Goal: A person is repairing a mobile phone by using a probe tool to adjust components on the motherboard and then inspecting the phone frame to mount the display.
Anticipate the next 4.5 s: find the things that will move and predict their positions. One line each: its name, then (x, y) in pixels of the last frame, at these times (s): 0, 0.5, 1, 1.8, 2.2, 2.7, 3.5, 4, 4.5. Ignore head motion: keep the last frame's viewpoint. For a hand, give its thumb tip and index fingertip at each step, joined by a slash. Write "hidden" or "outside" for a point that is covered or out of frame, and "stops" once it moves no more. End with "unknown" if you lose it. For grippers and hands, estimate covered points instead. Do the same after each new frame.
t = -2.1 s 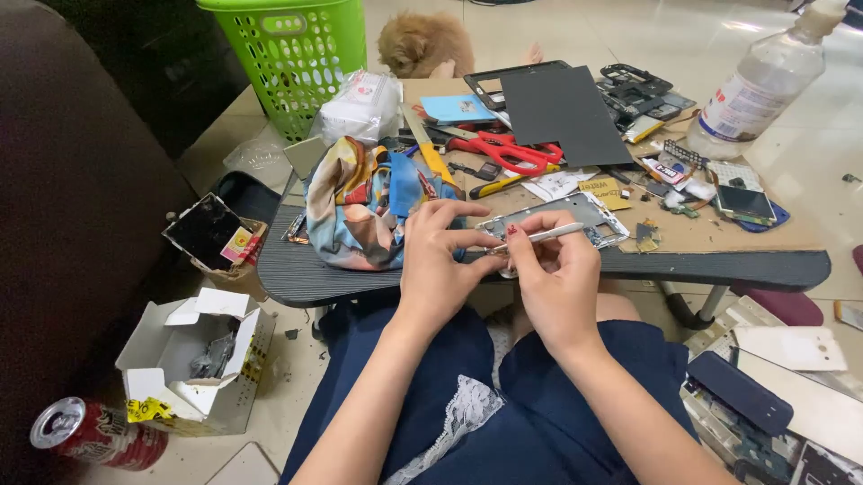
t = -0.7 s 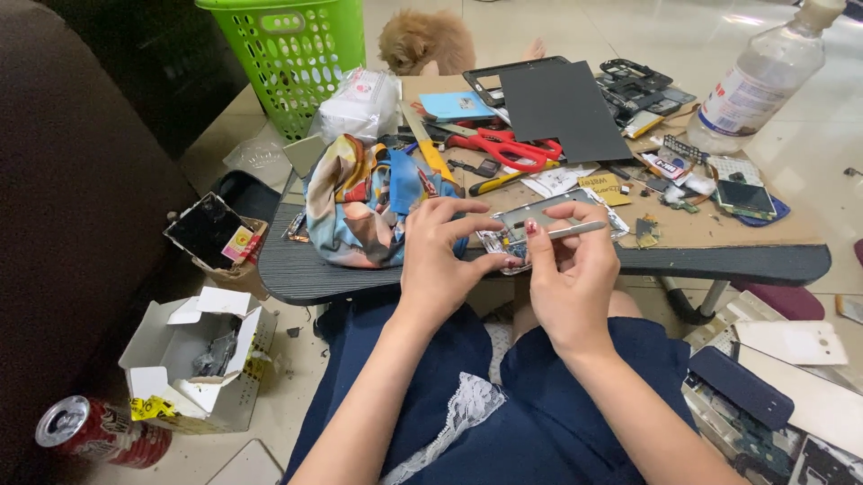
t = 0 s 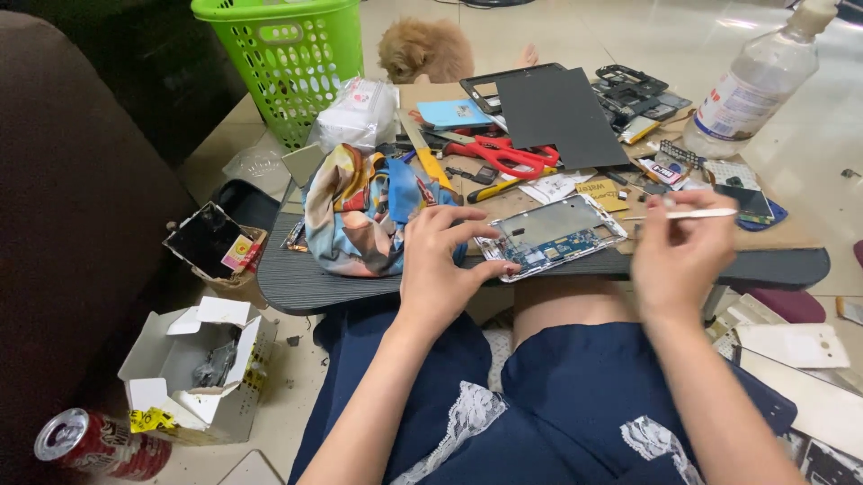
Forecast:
silver metal tweezers: (685, 214) (699, 201) (696, 201) (704, 203) (701, 205) (699, 208) stops
left hand: (515, 267)/(497, 239) (536, 280)/(497, 227) (527, 273)/(489, 226) (518, 260)/(488, 215) stops
right hand: (658, 210)/(682, 196) (675, 194)/(697, 189) (676, 192)/(690, 193) (679, 194)/(697, 197) (677, 195)/(695, 198) (674, 197)/(692, 200) stops

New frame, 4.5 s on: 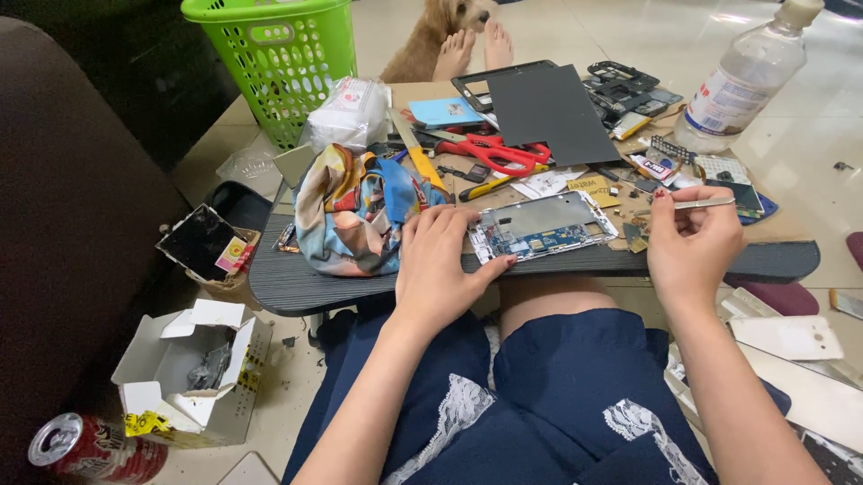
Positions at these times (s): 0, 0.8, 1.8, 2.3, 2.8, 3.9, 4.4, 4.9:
silver metal tweezers: (686, 205) (555, 189) (554, 211) (582, 202) (570, 185) (541, 200) stops
white-edged metal phone frame: (543, 229) (524, 231) (522, 233) (534, 227) stops
left hand: (509, 257)/(478, 214) (507, 265)/(475, 208) (510, 269)/(497, 229) (493, 220)/(482, 231) (539, 248)/(498, 200) (534, 257)/(493, 206) stops
right hand: (663, 196)/(677, 200) (529, 182)/(531, 184) (529, 197)/(532, 214) (558, 186)/(555, 201) (545, 184)/(548, 191) (524, 193)/(532, 217) stops

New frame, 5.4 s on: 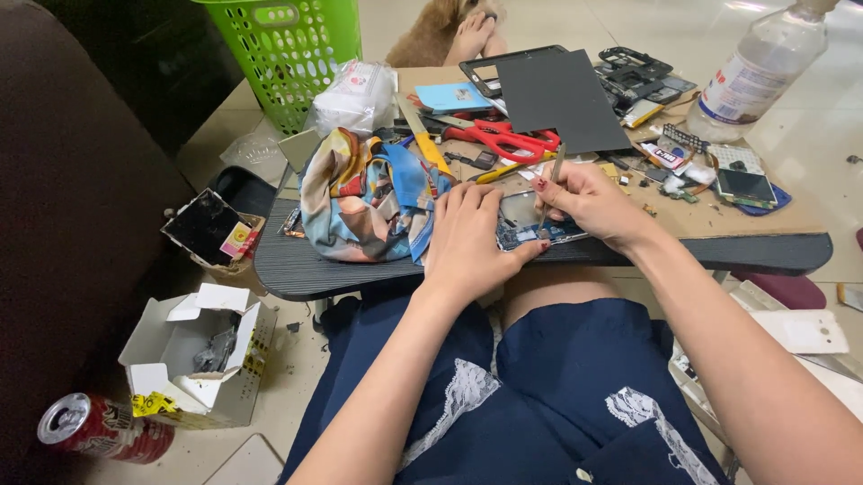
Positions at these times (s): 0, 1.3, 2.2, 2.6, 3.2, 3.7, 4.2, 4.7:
silver metal tweezers: (552, 187) (551, 189) (605, 159) (627, 167) (614, 175) (612, 178) stops
right hand: (534, 179)/(539, 204) (532, 180)/(539, 206) (585, 144)/(587, 174) (607, 151)/(602, 185) (598, 164)/(596, 186) (590, 161)/(587, 189) (587, 169)/(585, 178) (587, 173)/(597, 162)

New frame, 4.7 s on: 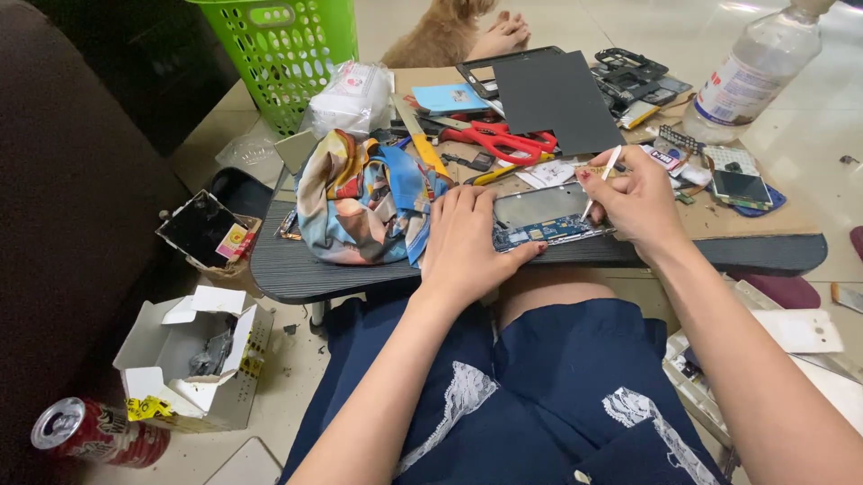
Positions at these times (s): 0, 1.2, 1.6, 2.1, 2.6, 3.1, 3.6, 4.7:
blue phone motherboard: (546, 230) (545, 225) (543, 225) (544, 225) (545, 226) (542, 227) (544, 221) (548, 207)
right hand: (582, 174)/(592, 163) (583, 166)/(595, 161) (589, 164)/(608, 153) (598, 161)/(614, 155) (584, 182)/(589, 180) (588, 170)/(592, 192) (588, 160)/(588, 161) (621, 145)/(623, 149)

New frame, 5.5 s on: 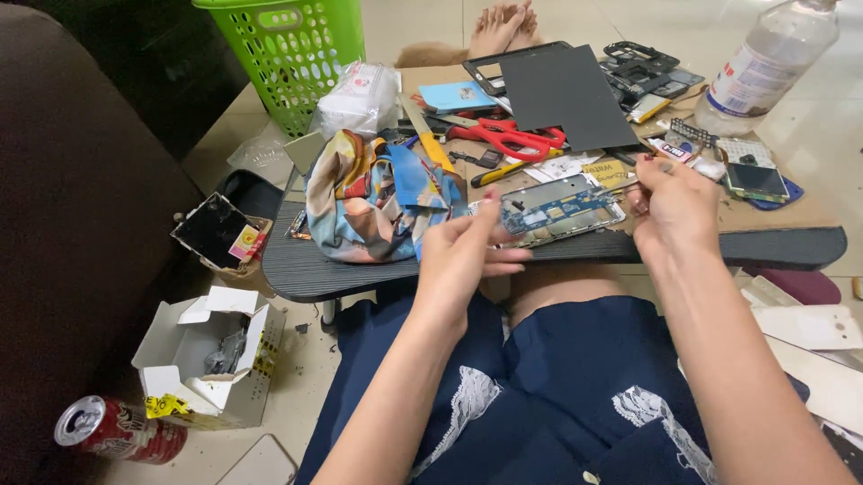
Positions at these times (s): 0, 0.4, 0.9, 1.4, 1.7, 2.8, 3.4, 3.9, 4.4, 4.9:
silver metal tweezers: (634, 182) (630, 188) (543, 156) (550, 174) stops
blue phone motherboard: (541, 213) (538, 218) (512, 213) (539, 224) (551, 244) (562, 239) (549, 242) (558, 237) stops
left hand: (493, 197)/(514, 231) (500, 224)/(507, 233) (474, 219)/(478, 233) (499, 233)/(497, 241) (497, 230)/(505, 246) (484, 217)/(504, 242) (475, 228)/(494, 243) (490, 228)/(501, 242) (494, 239)/(500, 248) (518, 257)/(528, 235)
right hand: (646, 161)/(642, 160) (650, 166)/(647, 155) (555, 143)/(565, 138) (604, 192)/(555, 229) (589, 206)/(581, 240) (610, 206)/(601, 235) (598, 211)/(584, 232) (597, 209)/(582, 224) (593, 208)/(580, 206) (609, 204)/(585, 219)

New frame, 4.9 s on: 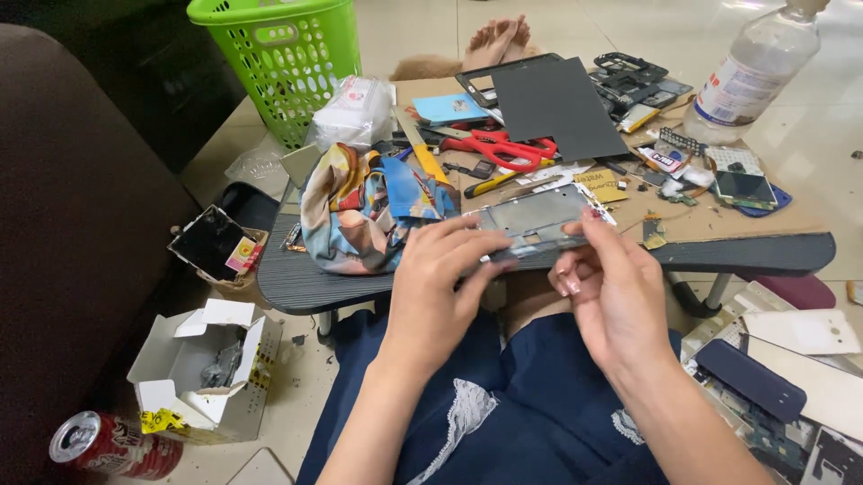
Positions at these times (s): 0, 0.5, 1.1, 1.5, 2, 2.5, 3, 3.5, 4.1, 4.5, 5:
blue phone motherboard: (537, 242) (523, 227) (517, 225) (517, 226) (518, 226) (519, 227) (527, 222) (525, 230) (516, 242) (515, 243) (507, 240)
left hand: (504, 265)/(512, 243) (467, 233)/(480, 254) (444, 222)/(476, 238) (443, 220)/(477, 239) (442, 219)/(477, 248) (448, 223)/(477, 250) (467, 237)/(480, 254) (451, 235)/(467, 259) (450, 255)/(447, 234) (465, 246)/(449, 234) (464, 246)/(446, 236)
right hand: (592, 211)/(570, 226) (566, 227)/(558, 236) (570, 226)/(555, 232) (572, 226)/(563, 237) (575, 222)/(566, 239) (577, 227)/(564, 238) (579, 223)/(567, 230) (576, 223)/(562, 225) (572, 236)/(552, 220) (564, 233)/(547, 225) (562, 232)/(546, 243)

